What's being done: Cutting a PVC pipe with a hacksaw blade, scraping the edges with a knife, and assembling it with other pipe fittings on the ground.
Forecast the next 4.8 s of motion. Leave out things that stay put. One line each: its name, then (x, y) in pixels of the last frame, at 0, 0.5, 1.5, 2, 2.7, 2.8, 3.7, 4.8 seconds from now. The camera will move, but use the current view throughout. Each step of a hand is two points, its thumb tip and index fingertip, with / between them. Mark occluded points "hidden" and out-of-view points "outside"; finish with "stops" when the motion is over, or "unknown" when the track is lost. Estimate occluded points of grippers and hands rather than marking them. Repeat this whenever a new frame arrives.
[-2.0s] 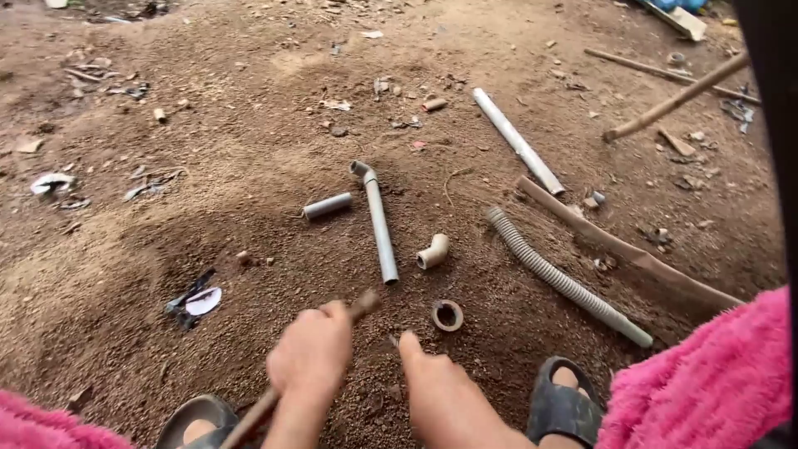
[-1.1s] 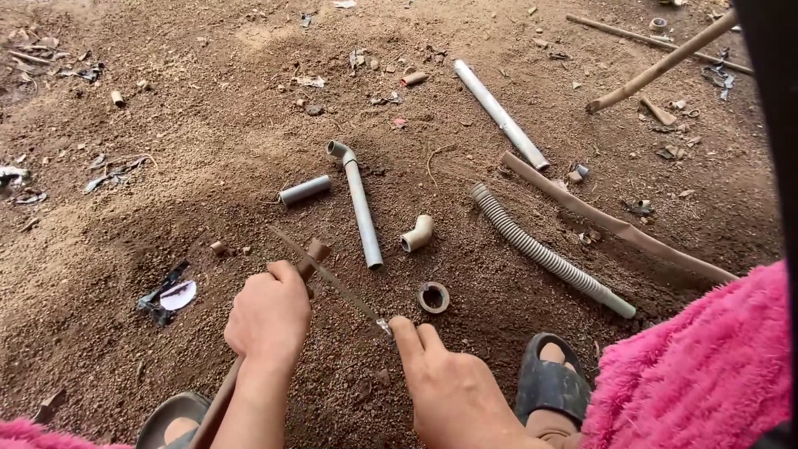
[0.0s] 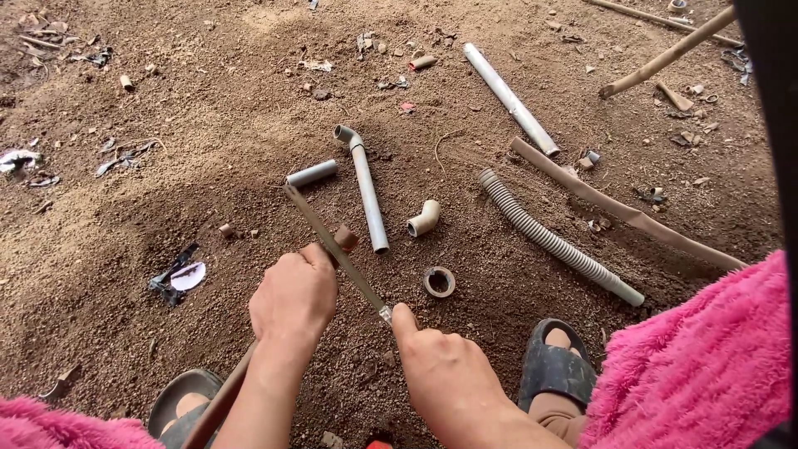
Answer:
brown flexible hose with red interior: (234, 380) (232, 377) (236, 371) (255, 376) (270, 372) (245, 374) (256, 369) (290, 375)
hacksaw blade with taped handle: (368, 292) (391, 299) (392, 313) (401, 300) (394, 283) (395, 316) (408, 303) (449, 239)
left hand: (305, 240)/(322, 291) (292, 240)/(317, 289) (277, 246)/(306, 289) (310, 245)/(323, 291) (327, 247)/(343, 294) (288, 251)/(315, 295) (308, 243)/(325, 295) (387, 275)/(393, 323)
right hand: (424, 354)/(411, 323) (450, 361)/(428, 313) (458, 379)/(425, 334) (439, 343)/(425, 326) (438, 331)/(420, 309) (455, 379)/(427, 328) (443, 350)/(428, 339) (436, 240)/(414, 290)

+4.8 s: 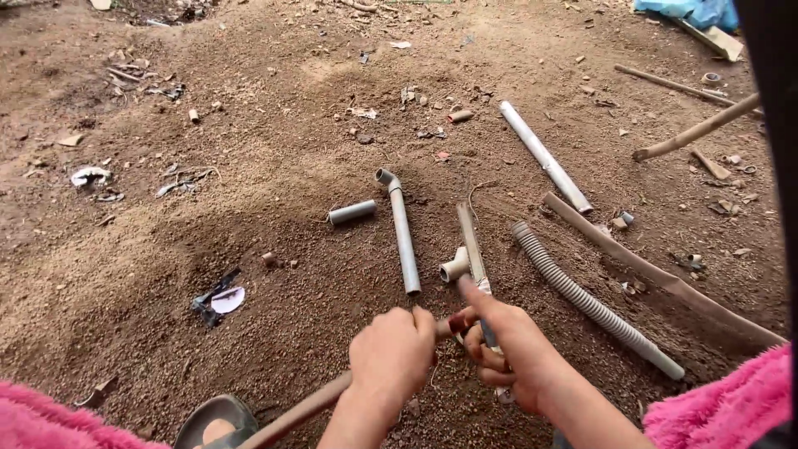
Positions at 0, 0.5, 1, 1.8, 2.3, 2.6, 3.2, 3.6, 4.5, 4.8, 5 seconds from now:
brown flexible hose with red interior: (320, 399) (316, 402) (302, 401) (308, 404) (284, 408) (291, 404) (280, 369) (256, 386) (231, 412) (236, 372) (265, 350)
hacksaw blade with taped handle: (480, 281) (460, 295) (478, 303) (431, 312) (432, 336) (405, 352) stops
grey PVC pipe with elbow: (401, 232) (401, 232) (401, 232) (401, 232) (401, 232) (401, 232) (401, 232) (401, 232) (377, 214) (394, 217) (487, 219)
small red hose offcut: hidden hidden (445, 343) (446, 419) stops
left hand: (419, 310)/(422, 358) (404, 322)/(401, 361) (384, 310)/(387, 357) (393, 319)/(393, 359) (421, 312)/(398, 358) (418, 320)/(397, 355) (367, 279)/(360, 311) (346, 286)/(349, 314) (343, 326)/(331, 344) (356, 286)/(348, 292) (378, 275)/(371, 266)
right hand: (471, 281)/(445, 327) (445, 329)/(441, 330) (452, 337)/(451, 338) (419, 338)/(418, 359) (454, 404)/(454, 362) (476, 374)/(481, 365) (467, 364)/(454, 366) (417, 371)/(412, 371) (385, 256)/(393, 265) (419, 224)/(393, 236) (447, 239)/(442, 236)

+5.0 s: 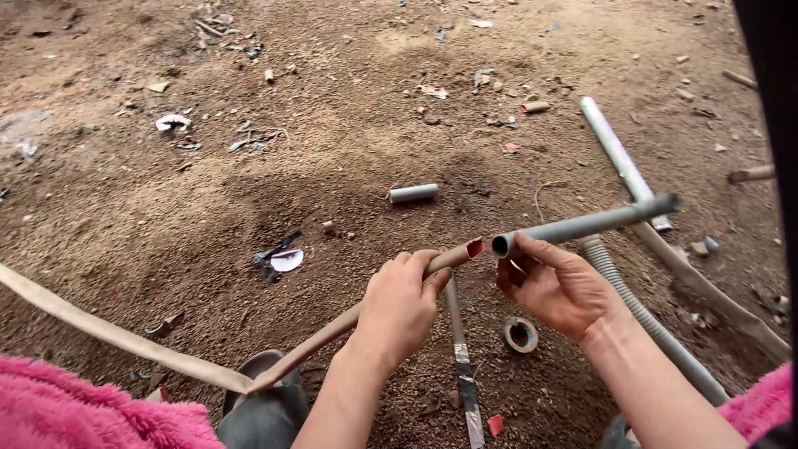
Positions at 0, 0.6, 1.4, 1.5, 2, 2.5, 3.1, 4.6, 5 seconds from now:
brown flexible hose with red interior: (327, 334) (387, 345) (415, 347) (417, 352) (378, 369) (400, 348) (375, 358) (383, 376) (366, 387)
grey PVC pipe with elbow: (586, 224) (740, 229) (726, 267) (718, 268) (710, 284) (698, 289) (700, 240) (701, 302) (695, 283)
left hand: (445, 271)/(436, 259) (512, 298)/(513, 302) (520, 307)/(515, 321) (527, 311)/(519, 340) (511, 314)/(509, 345) (496, 316)/(490, 322) (530, 285)/(523, 324) (544, 389)/(509, 359) (475, 376)/(462, 377)
right hand: (524, 238)/(516, 233) (599, 251)/(567, 262) (577, 287)/(568, 290) (574, 296)/(564, 299) (566, 315)/(547, 295) (543, 300)/(536, 304) (560, 253)/(535, 273) (634, 280)/(635, 286) (601, 274)/(601, 281)

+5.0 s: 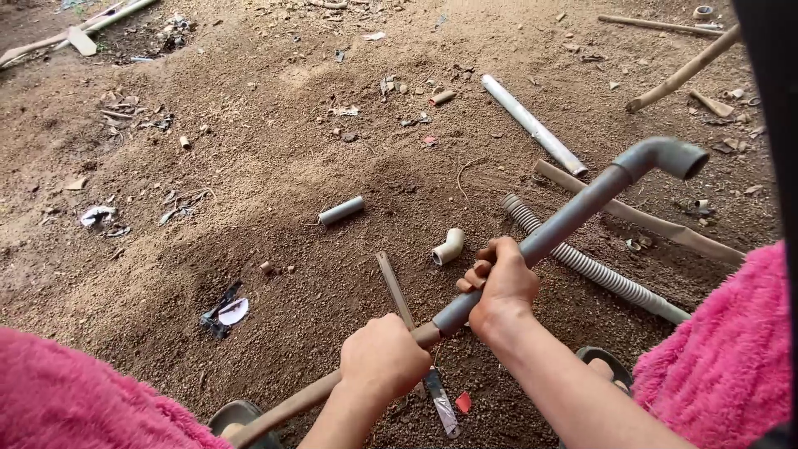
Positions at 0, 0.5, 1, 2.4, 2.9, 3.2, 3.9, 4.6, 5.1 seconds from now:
brown flexible hose with red interior: (312, 394) (308, 420) (304, 417) (285, 406) (270, 412) (262, 420) (269, 414) (295, 384) (311, 388)
hacksaw blade with taped handle: (409, 322) (409, 322) (409, 322) (409, 322) (392, 317) (389, 318) (395, 301) (387, 288) (354, 267)
grey PVC pipe with elbow: (555, 229) (539, 255) (516, 264) (467, 265) stops
left hand: (410, 359)/(402, 364) (395, 351)/(396, 360) (395, 353)/(392, 359) (372, 338)/(371, 341) (369, 331)/(363, 335) (390, 310)/(372, 346) (375, 301)/(372, 338) (346, 279)/(361, 323) (367, 283)/(383, 325)
right hand: (494, 242)/(494, 248) (489, 251)/(491, 258) (475, 257)/(481, 264) (467, 328)/(497, 301) (439, 368)/(443, 336) (435, 378)/(443, 353) (438, 332)/(439, 326) (447, 329)/(442, 360) (436, 289)/(428, 315)

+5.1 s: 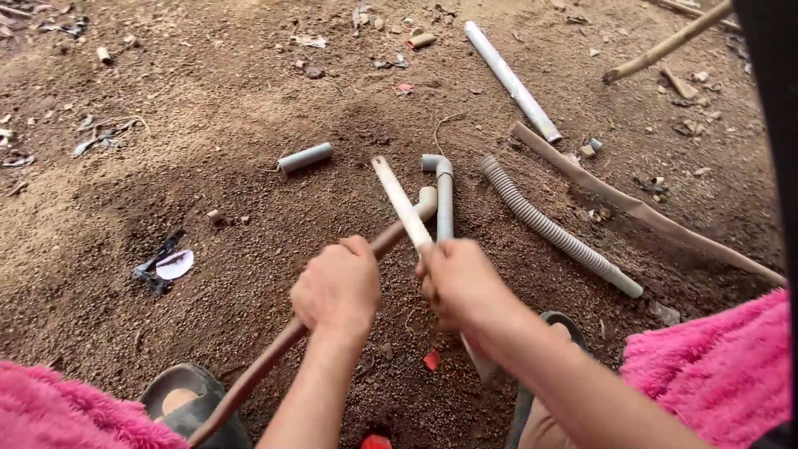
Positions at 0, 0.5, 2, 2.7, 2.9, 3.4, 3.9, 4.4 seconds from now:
brown flexible hose with red interior: (277, 348) (284, 347) (182, 441) (163, 416) (113, 419) outside (184, 408) (226, 389)
hacksaw blade with taped handle: (423, 243) (410, 278) (407, 219) (412, 206) (390, 220) (355, 216) (345, 230) (370, 255)
left hand: (344, 238)/(359, 284) (358, 246)/(364, 276) (264, 301)/(265, 349) outside/(45, 443) outside (117, 345)/(56, 369) (307, 308)/(288, 287) (307, 279)/(303, 281)
right hand: (423, 251)/(412, 277) (415, 288)/(408, 313) (390, 219)/(400, 223) (390, 200)/(393, 207) (369, 217)/(375, 227) (336, 227)/(345, 230) (326, 243)/(333, 231) (374, 265)/(380, 284)

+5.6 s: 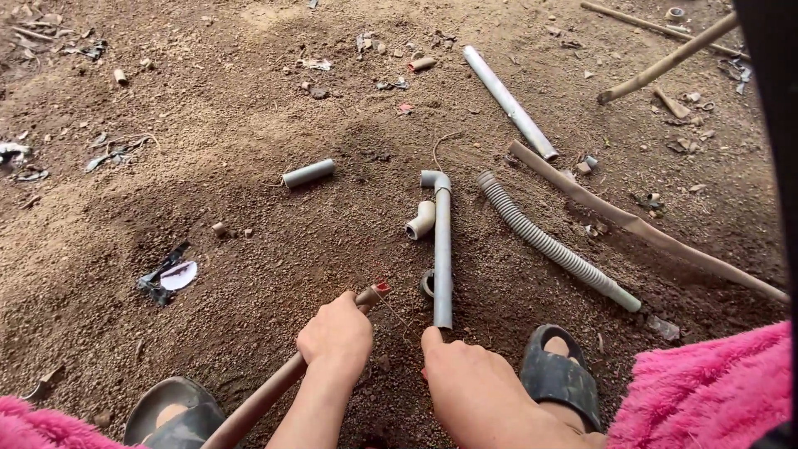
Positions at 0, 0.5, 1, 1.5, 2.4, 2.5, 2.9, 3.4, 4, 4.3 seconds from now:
brown flexible hose with red interior: (281, 380) (281, 380) (282, 384) (286, 381) (270, 377) (275, 376) (272, 371) (288, 372) (266, 371) (281, 365)
hacksaw blade with taped handle: (409, 324) (394, 314) (394, 303) (395, 294) (389, 309) (395, 296) (390, 301) (395, 284) (380, 292) (388, 274)
left hand: (353, 309)/(359, 318) (353, 307)/(358, 316) (366, 306)/(362, 322) (365, 304)/(368, 316) (344, 295)/(352, 308) (349, 296)/(356, 306) (344, 288)/(355, 299) (365, 287)/(366, 302) (343, 281)/(346, 297) (357, 279)/(361, 293)
right hand: (434, 374)/(443, 366) (433, 366)/(427, 358) (422, 345)/(415, 341) (420, 329)/(417, 323) (437, 363)/(428, 349) (435, 345)/(427, 333) (431, 349)/(426, 340) (427, 333)/(421, 316) (430, 344)/(420, 329) (415, 309)/(412, 299)

